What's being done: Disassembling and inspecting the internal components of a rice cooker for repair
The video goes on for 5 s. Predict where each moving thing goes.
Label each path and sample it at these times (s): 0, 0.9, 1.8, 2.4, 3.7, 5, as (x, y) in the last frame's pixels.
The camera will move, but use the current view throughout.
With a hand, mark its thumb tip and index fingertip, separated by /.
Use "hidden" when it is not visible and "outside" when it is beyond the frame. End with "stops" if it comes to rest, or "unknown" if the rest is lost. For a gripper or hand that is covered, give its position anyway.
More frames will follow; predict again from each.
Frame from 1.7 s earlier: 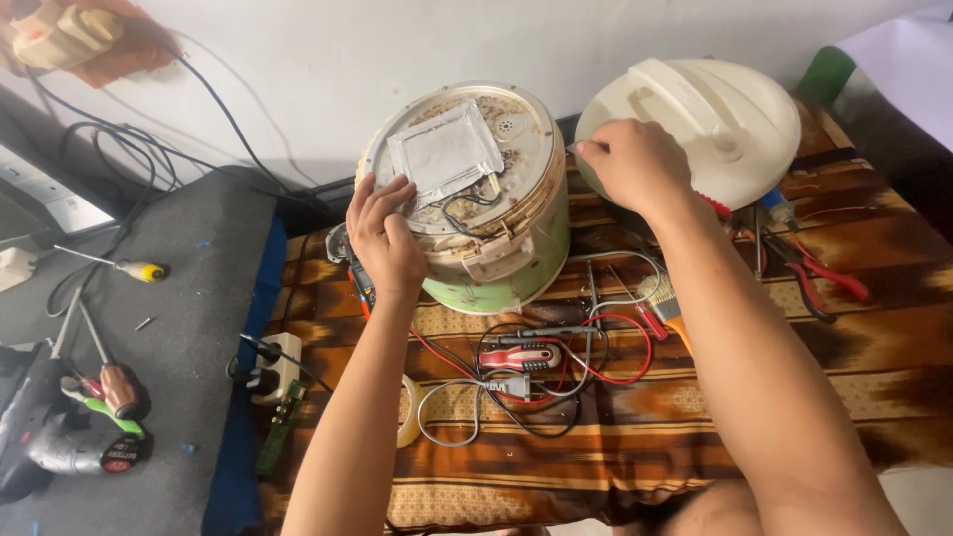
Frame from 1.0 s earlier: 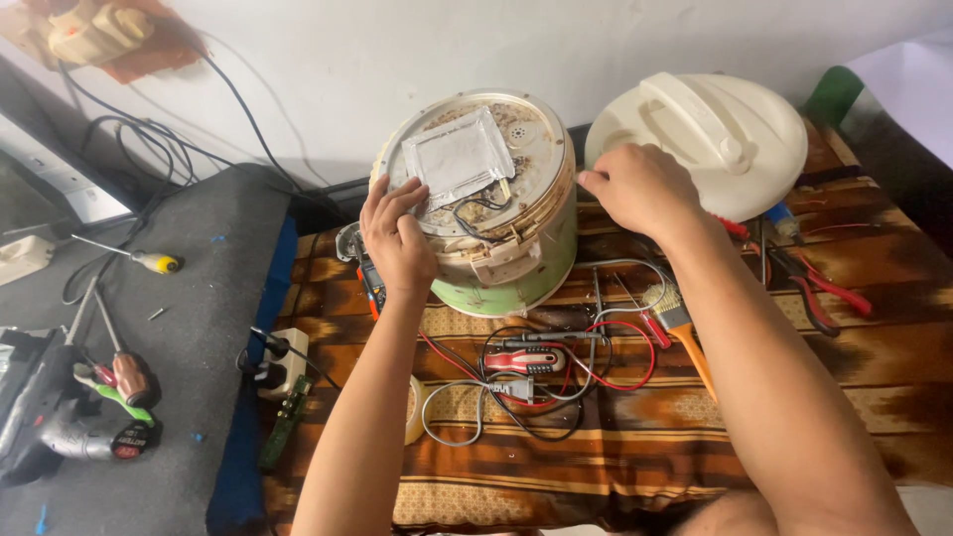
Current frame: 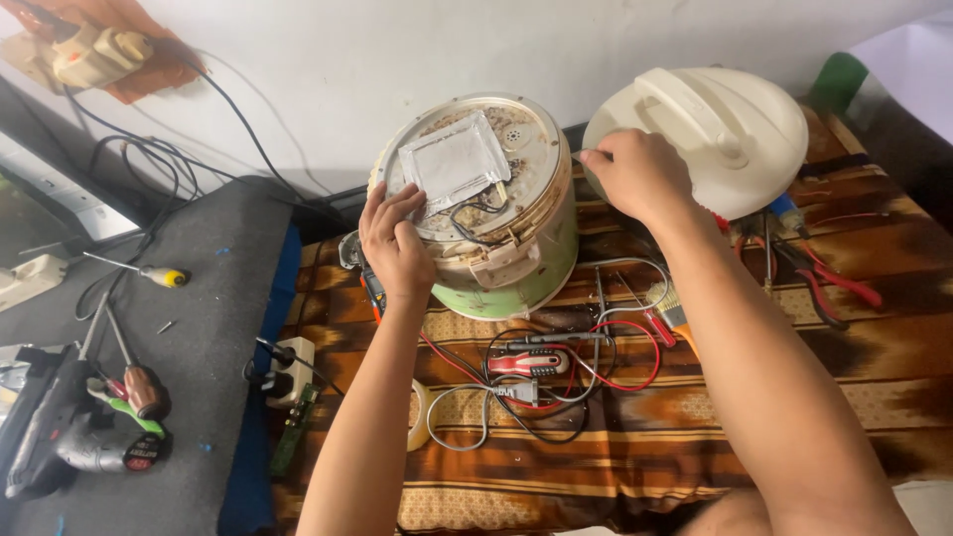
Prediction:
right hand: (588, 156)/(599, 171) (587, 172)/(595, 191) (599, 181)/(604, 195) (584, 202)/(591, 218) (567, 184)/(606, 206) (572, 183)/(603, 209)

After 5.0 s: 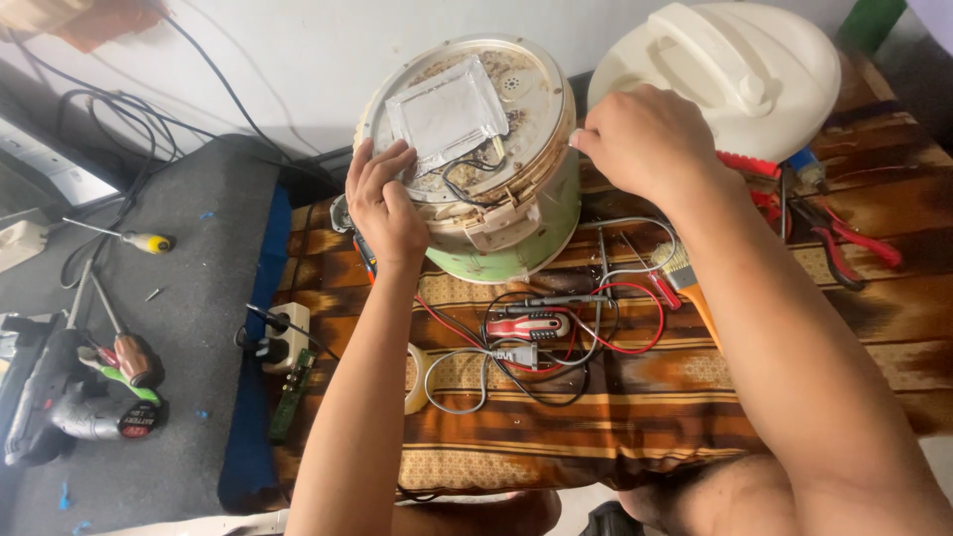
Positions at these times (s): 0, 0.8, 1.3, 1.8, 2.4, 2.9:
right hand: (577, 135)/(611, 163) (577, 126)/(619, 152) (584, 141)/(606, 166) (585, 139)/(602, 169) (618, 165)/(632, 194) (705, 287)/(706, 283)

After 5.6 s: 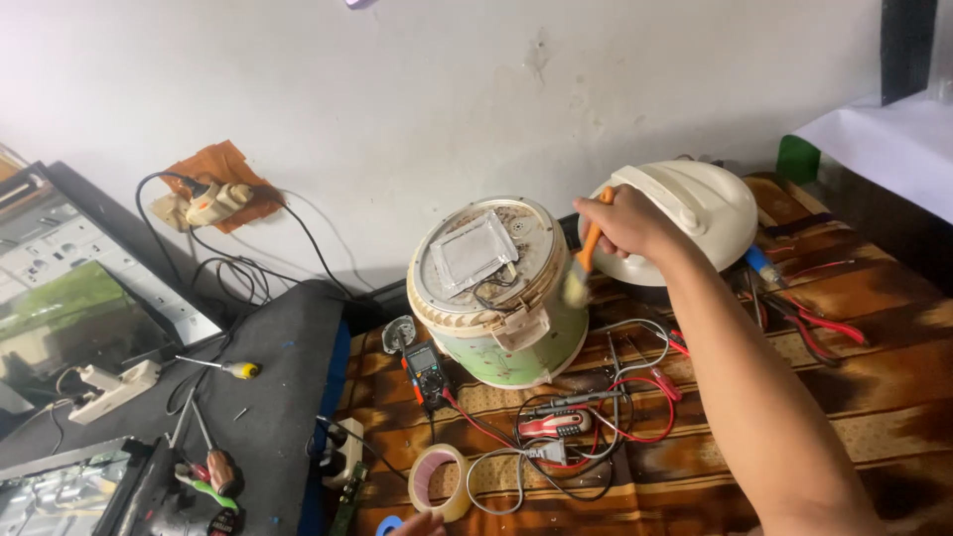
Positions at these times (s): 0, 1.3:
orange-handled paintbrush: (588, 249) (605, 200)
left hand: (425, 516)/(435, 480) (544, 320)/(517, 284)
right hand: (574, 210)/(588, 239) (596, 186)/(630, 213)

